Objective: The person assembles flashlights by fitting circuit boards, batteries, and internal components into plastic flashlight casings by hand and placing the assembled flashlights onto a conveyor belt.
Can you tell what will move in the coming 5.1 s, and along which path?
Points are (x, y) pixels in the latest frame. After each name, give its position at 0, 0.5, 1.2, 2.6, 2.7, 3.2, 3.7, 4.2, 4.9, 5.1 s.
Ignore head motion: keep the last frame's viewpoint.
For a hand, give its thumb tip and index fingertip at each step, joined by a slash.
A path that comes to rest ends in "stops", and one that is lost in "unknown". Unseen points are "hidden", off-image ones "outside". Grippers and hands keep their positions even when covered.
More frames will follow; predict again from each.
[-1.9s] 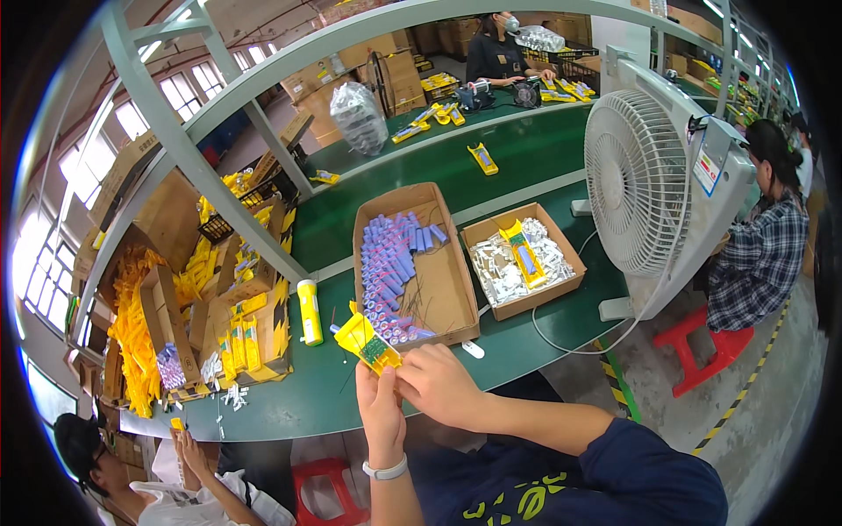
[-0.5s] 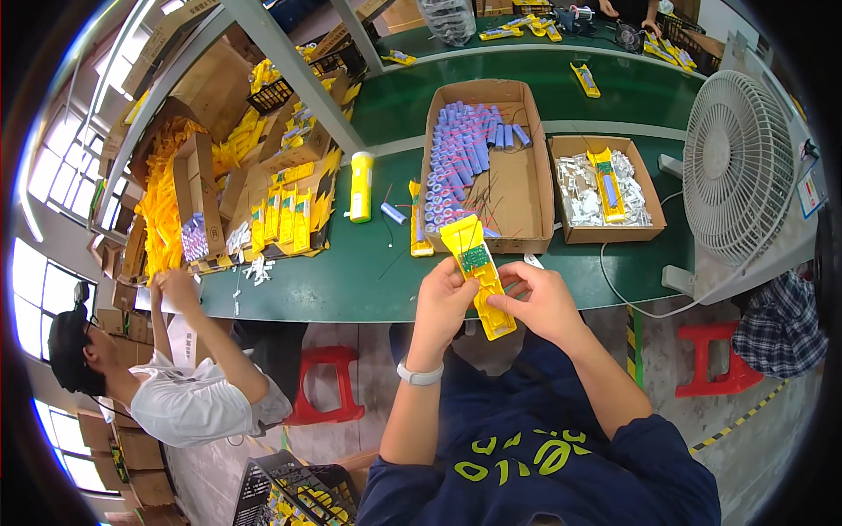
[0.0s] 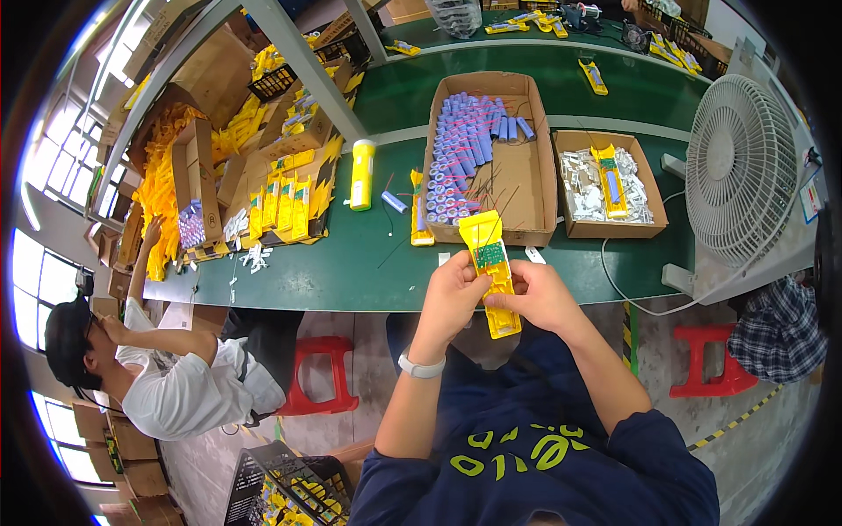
yellow flashlight casing with circuit board: (492, 274) (480, 270) (487, 268) (484, 275) (487, 274) (487, 276) (475, 273) (421, 269) (362, 285) (365, 281)
left hand: (490, 278)/(493, 255) (480, 274)/(479, 253) (494, 282)/(473, 244) (485, 280)/(484, 255) (488, 279)/(487, 256) (486, 279)/(487, 257) (475, 277)/(477, 259) (420, 271)/(421, 254) (363, 286)/(362, 268) (366, 284)/(366, 264)
right hand: (489, 297)/(492, 281) (495, 280)/(502, 265) (506, 291)/(511, 285) (497, 287)/(504, 270) (498, 283)/(511, 257) (493, 297)/(496, 283) (506, 282)/(513, 269) (507, 163)/(507, 158) (486, 153)/(486, 139) (486, 144)/(486, 130)

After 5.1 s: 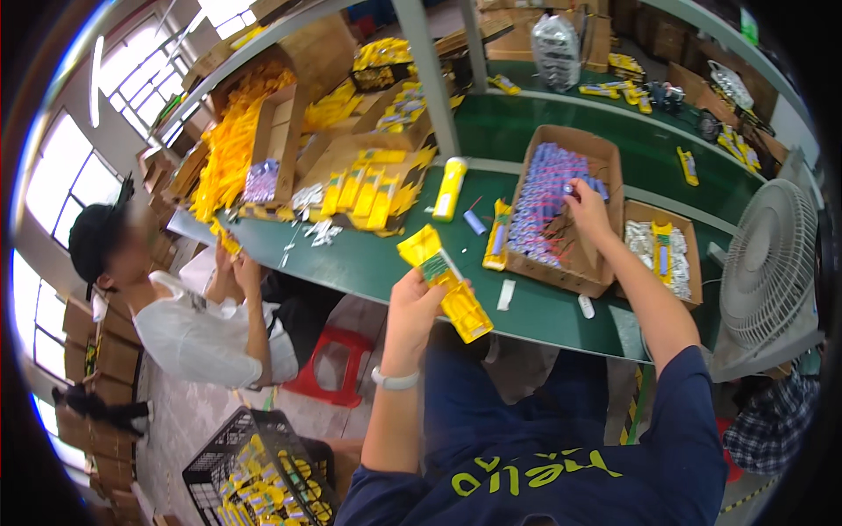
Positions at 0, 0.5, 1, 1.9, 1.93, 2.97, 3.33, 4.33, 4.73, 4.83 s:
yellow flashlight casing with circuit board: (445, 283) (477, 275) (514, 271) (516, 297) (519, 296) (504, 302) (487, 299) (511, 309) (536, 330) (535, 335)
purple battery with wires: (570, 191) (596, 209) (532, 302) (523, 313) (526, 312) (509, 313) (499, 315) (523, 332) (530, 346) (530, 352)
left hand: (445, 285)/(450, 268) (477, 277)/(482, 260) (512, 276)/(515, 258) (517, 310)/(524, 285) (518, 311)/(526, 284) (515, 305)/(498, 272) (506, 305)/(484, 275) (540, 340)/(505, 275) (542, 355)/(533, 298) (542, 362)/(539, 304)
right hand: (566, 196)/(569, 184) (604, 198)/(598, 190) (530, 313)/(535, 289) (522, 319)/(530, 284) (524, 320)/(533, 286) (639, 232)/(638, 232) (637, 233)/(638, 230) (579, 281)/(570, 289) (560, 320)/(553, 307) (559, 334)/(553, 317)

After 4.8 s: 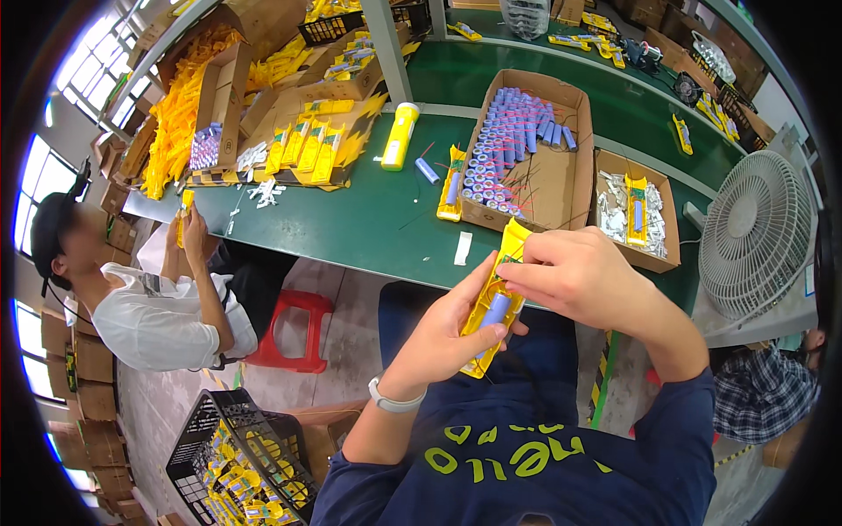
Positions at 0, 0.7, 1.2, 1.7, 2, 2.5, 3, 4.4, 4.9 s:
yellow flashlight casing with circuit board: (499, 296) (495, 299) (496, 293) (494, 309) (492, 314) (493, 317) (497, 313) (494, 313) (454, 251)
purple battery with wires: (493, 316) (493, 317) (494, 311) (494, 321) (494, 318) (493, 328) (496, 333) (491, 329) (460, 272)
left hand: (508, 328)/(502, 259) (504, 333)/(503, 261) (510, 326)/(502, 256) (511, 316)/(526, 278) (511, 308)/(527, 270) (511, 318)/(527, 274) (514, 321)/(528, 274) (507, 318)/(518, 267) (461, 260)/(452, 216)
right hand: (527, 295)/(519, 276) (525, 303)/(520, 286) (518, 294)/(519, 280) (524, 293)/(527, 281) (518, 282)/(524, 273) (524, 297)/(527, 288) (526, 306)/(525, 297) (520, 297)/(514, 286) (531, 264)/(516, 278)

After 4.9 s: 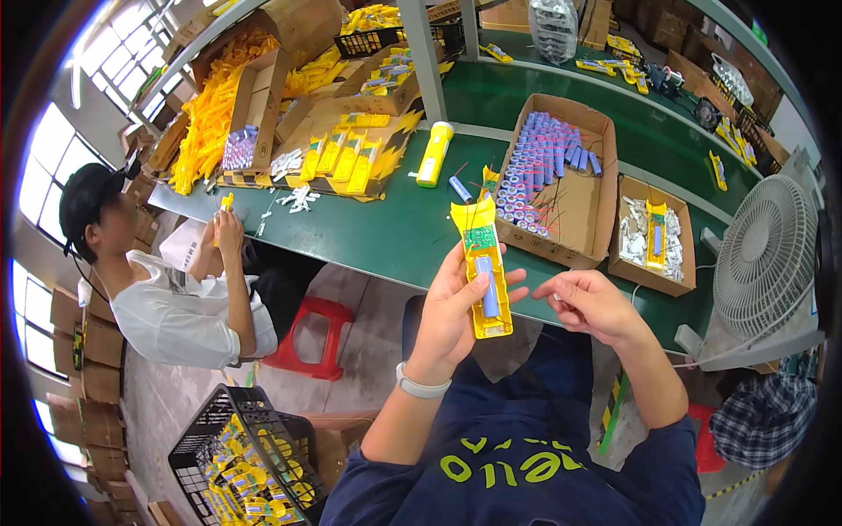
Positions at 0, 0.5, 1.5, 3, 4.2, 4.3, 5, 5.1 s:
yellow flashlight casing with circuit board: (484, 267) (466, 256) (484, 256) (490, 253) (510, 262) (510, 266) (517, 266) (518, 267)
purple battery with wires: (488, 287) (475, 275) (495, 276) (511, 283) (513, 289) (516, 292) stops
small white plastic part: (555, 300) (578, 272) (535, 322) (511, 320) (507, 324) (517, 324) stops
left hand: (490, 275)/(483, 234) (476, 265)/(459, 225) (496, 264)/(474, 226) (515, 277)/(476, 232) (520, 286)/(512, 253) (507, 278)/(503, 253) (501, 271)/(499, 261) (501, 270)/(500, 259)
right hand: (554, 282)/(539, 295) (587, 264)/(573, 258) (544, 320)/(534, 312) (524, 312)/(529, 301) (513, 321)/(507, 317) stops

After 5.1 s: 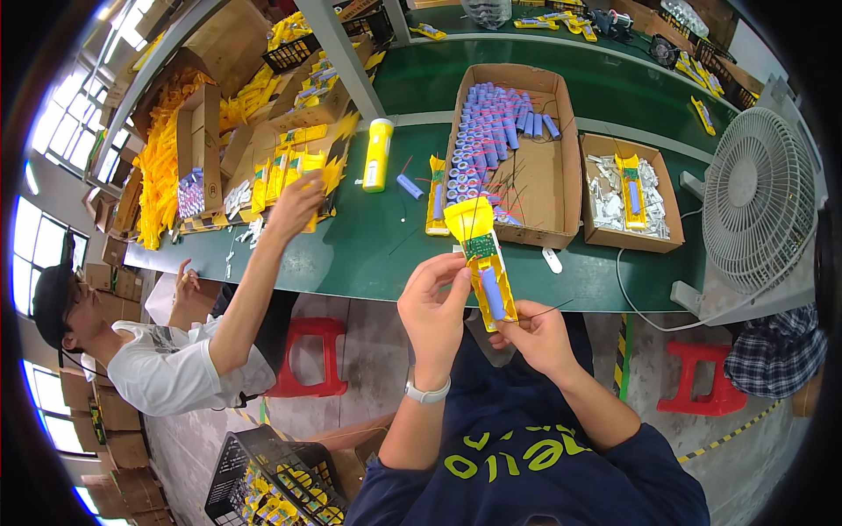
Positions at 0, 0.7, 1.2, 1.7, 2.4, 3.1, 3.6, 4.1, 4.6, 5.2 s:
yellow flashlight casing with circuit board: (484, 263) (483, 265) (477, 272) (479, 275) (495, 297) (595, 81) (588, 88) (606, 84) stops
purple battery with wires: (493, 293) (495, 293) (490, 299) (490, 299) (506, 309) (605, 98) (591, 91) (609, 87) stops
left hand: (465, 273)/(462, 261) (468, 273)/(468, 267) (463, 274)/(451, 255) (470, 287)/(454, 263) (485, 336)/(498, 311) (477, 327)/(461, 306) (409, 275)/(403, 261) (485, 345)/(479, 330) (460, 346)/(437, 314) (463, 336)/(452, 306)
right hand: (497, 322)/(491, 318) (497, 323)/(489, 319) (495, 329)/(486, 322) (498, 329)/(489, 321) (527, 326)/(516, 320) (620, 135)/(619, 130) (601, 104)/(601, 107) (614, 101)/(610, 105) (520, 362)/(524, 344) (493, 301)/(512, 275)

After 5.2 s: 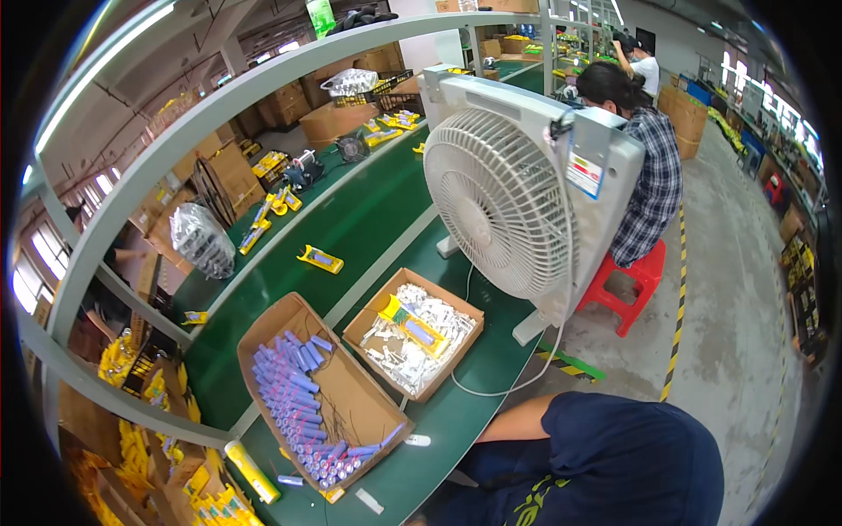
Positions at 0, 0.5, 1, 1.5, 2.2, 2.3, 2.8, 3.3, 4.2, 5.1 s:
yellow flashlight casing with circuit board: outside outside outside outside outside (242, 520) (249, 525) outside (370, 520) (381, 507)
left hand: (440, 512)/(409, 506) (414, 500)/(398, 487) (453, 523)/(442, 516) outside outside outside (259, 521)/outside outside (385, 524)/(360, 505) (394, 510)/(364, 497)
right hand: (426, 475)/(415, 447) (446, 447)/(431, 422) (446, 466)/(432, 448) (476, 459)/(472, 451) (487, 466)/(487, 464) (487, 468)/(486, 466) (482, 476)/(478, 473) (474, 479)/(472, 476) (414, 513)/(404, 507) (416, 508)/(408, 505)

